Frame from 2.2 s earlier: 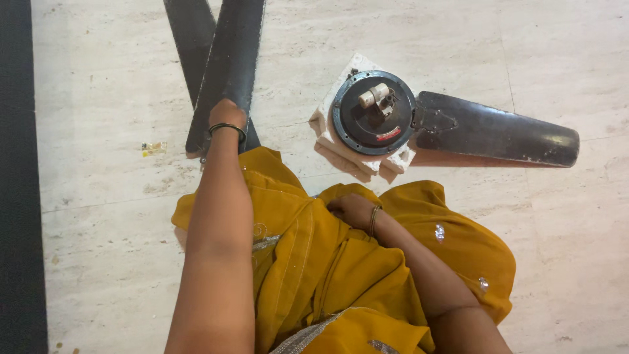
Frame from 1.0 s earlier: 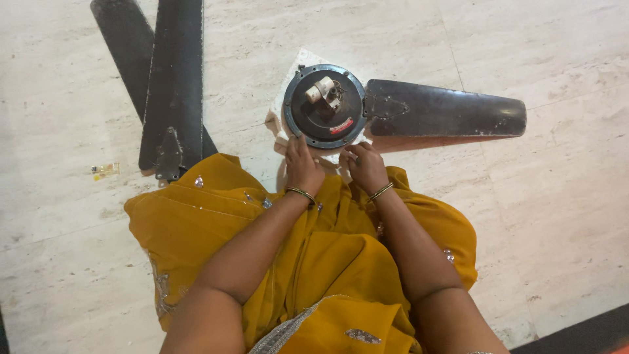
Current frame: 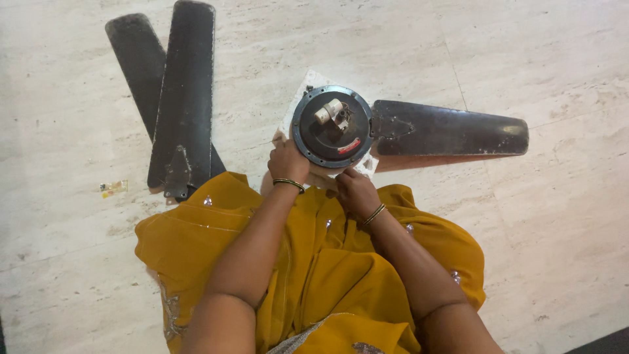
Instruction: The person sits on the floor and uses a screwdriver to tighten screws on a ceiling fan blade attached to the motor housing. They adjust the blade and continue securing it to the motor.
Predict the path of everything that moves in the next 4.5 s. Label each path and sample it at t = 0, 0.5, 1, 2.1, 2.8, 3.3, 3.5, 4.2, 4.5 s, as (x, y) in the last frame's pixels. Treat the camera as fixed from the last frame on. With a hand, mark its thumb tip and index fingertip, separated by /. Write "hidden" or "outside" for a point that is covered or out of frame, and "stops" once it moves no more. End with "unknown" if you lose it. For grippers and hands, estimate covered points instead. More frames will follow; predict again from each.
green-handled screwdriver: hidden hidden hidden hidden (354, 173) (363, 169) (365, 167) (416, 164) (414, 163)
left hand: (298, 151)/(293, 146) (300, 83)/(307, 74) (302, 88)/(305, 87) (303, 86)/(301, 84) (306, 144)/(304, 143) (345, 165)/(339, 168) (346, 165)/(341, 167) (376, 158)/(368, 151) (390, 148)/(382, 137)
right hand: (337, 185)/(339, 183) (334, 182)/(334, 179) (332, 183)/(334, 181) (334, 187)/(335, 183) (341, 169)/(339, 160) (349, 169)/(346, 165) (350, 168)/(347, 166) (411, 134)/(411, 129) (408, 132)/(408, 128)

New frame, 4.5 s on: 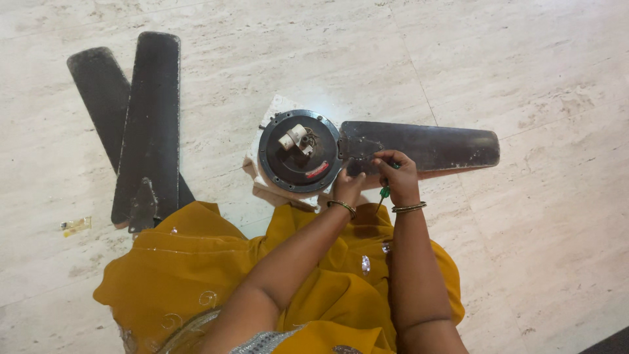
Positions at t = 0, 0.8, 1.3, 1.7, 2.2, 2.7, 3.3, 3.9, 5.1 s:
green-handled screwdriver: (385, 191) (373, 178) (354, 163) (352, 164) (354, 146) hidden hidden hidden hidden
left hand: (364, 172)/(356, 161) (358, 171)/(362, 168) (360, 171)/(363, 168) (360, 172)/(362, 168) (357, 170)/(361, 167) (349, 169)/(357, 168) stops
right hand: (376, 160)/(377, 156) (359, 155)/(362, 151) (346, 145)/(349, 140) (345, 144)/(346, 141) (343, 142)/(342, 138) (339, 140)/(337, 136) stops

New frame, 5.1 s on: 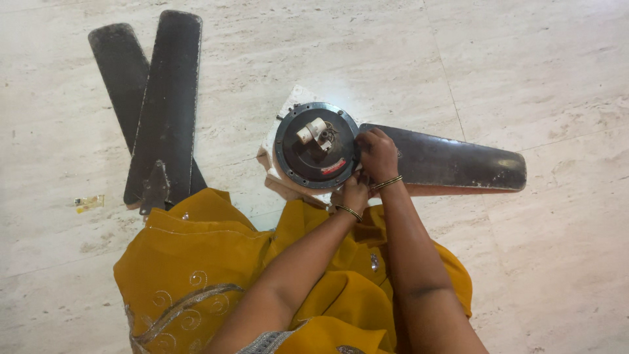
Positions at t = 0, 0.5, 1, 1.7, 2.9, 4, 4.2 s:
green-handled screwdriver: hidden hidden hidden (393, 139) (378, 136) stops
left hand: (367, 173)/(373, 170) (367, 187)/(362, 176) (352, 181)/(354, 160) (350, 177)/(354, 154) (358, 182)/(355, 155) stops
right hand: (363, 143)/(358, 140) (362, 143)/(356, 139) (359, 143)/(356, 137) (402, 135)/(411, 121) (381, 132)/(386, 122) stops

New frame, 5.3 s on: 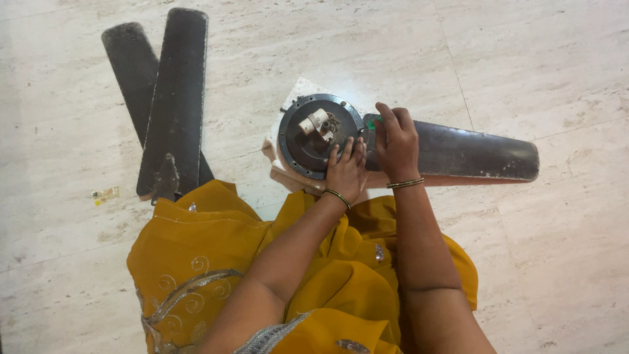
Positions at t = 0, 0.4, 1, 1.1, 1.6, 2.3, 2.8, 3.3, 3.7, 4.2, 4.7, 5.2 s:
green-handled screwdriver: (372, 124) (372, 123) (373, 122) (373, 122) (374, 122) (370, 123) (404, 126) (387, 131) (376, 134) hidden hidden hidden
left hand: (366, 171)/(363, 144) (365, 170)/(363, 144) (365, 171)/(362, 144) (365, 172)/(362, 145) (363, 170)/(362, 144) (364, 174)/(362, 150) (360, 186)/(365, 160) (366, 194)/(363, 175) (372, 184)/(357, 162) (371, 182)/(364, 154) (366, 183)/(365, 163) (363, 183)/(360, 167)
right hand: (376, 119)/(378, 104) (375, 120)/(383, 111) (380, 118)/(384, 107) (382, 118)/(382, 107) (384, 120)/(383, 109) (378, 118)/(375, 110) (425, 111)/(425, 106) (364, 132)/(364, 126) (363, 134)/(364, 128) (361, 131)/(362, 127) stops

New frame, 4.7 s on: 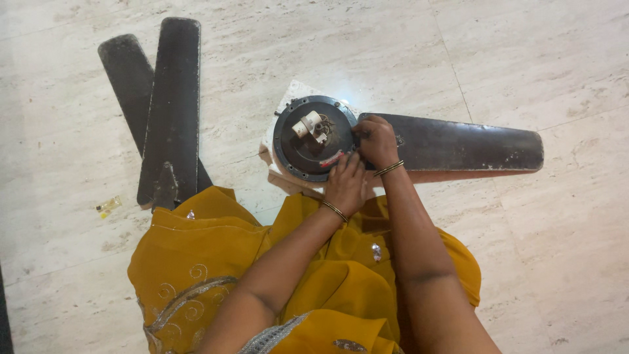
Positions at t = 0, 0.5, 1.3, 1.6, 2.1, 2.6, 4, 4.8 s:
green-handled screwdriver: hidden hidden hidden hidden (391, 125) (388, 120) (377, 122) (363, 124)
left hand: (364, 183)/(362, 163) (362, 183)/(359, 167) (359, 171)/(356, 158) (360, 170)/(356, 158) (358, 167)/(358, 141) (358, 165)/(358, 141) (358, 166)/(359, 141) (357, 173)/(358, 146)
right hand: (358, 132)/(355, 130) (357, 132)/(353, 126) (357, 135)/(354, 131) (356, 135)/(353, 128) (385, 129)/(383, 107) (398, 114)/(405, 104) (383, 118)/(387, 109) (363, 126)/(366, 117)

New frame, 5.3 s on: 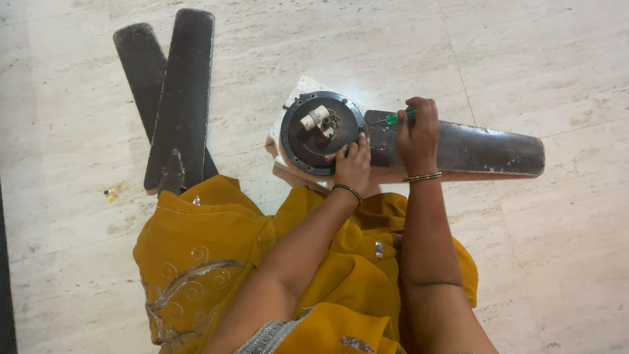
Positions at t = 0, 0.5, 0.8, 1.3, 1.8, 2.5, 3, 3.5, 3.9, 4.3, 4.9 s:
green-handled screwdriver: (392, 119) (388, 121) (385, 121) (378, 124) (409, 135) hidden hidden hidden hidden hidden (402, 125)
left hand: (364, 164)/(365, 137) (364, 163)/(366, 138) (363, 163)/(365, 138) (365, 166)/(366, 138) (366, 164)/(365, 139) (368, 158)/(362, 149) (358, 128)/(356, 125) (360, 125)/(357, 127) (359, 125)/(358, 126) (357, 126)/(356, 124) (357, 131)/(357, 128)
right hand: (402, 110)/(408, 104) (397, 114)/(403, 110) (393, 116)/(398, 112) (384, 120)/(387, 108) (419, 116)/(419, 109) (365, 125)/(368, 122) (363, 124)/(363, 122) (364, 125)/(364, 122) (364, 125)/(367, 122) (362, 126)/(367, 124) (407, 119)/(414, 101)

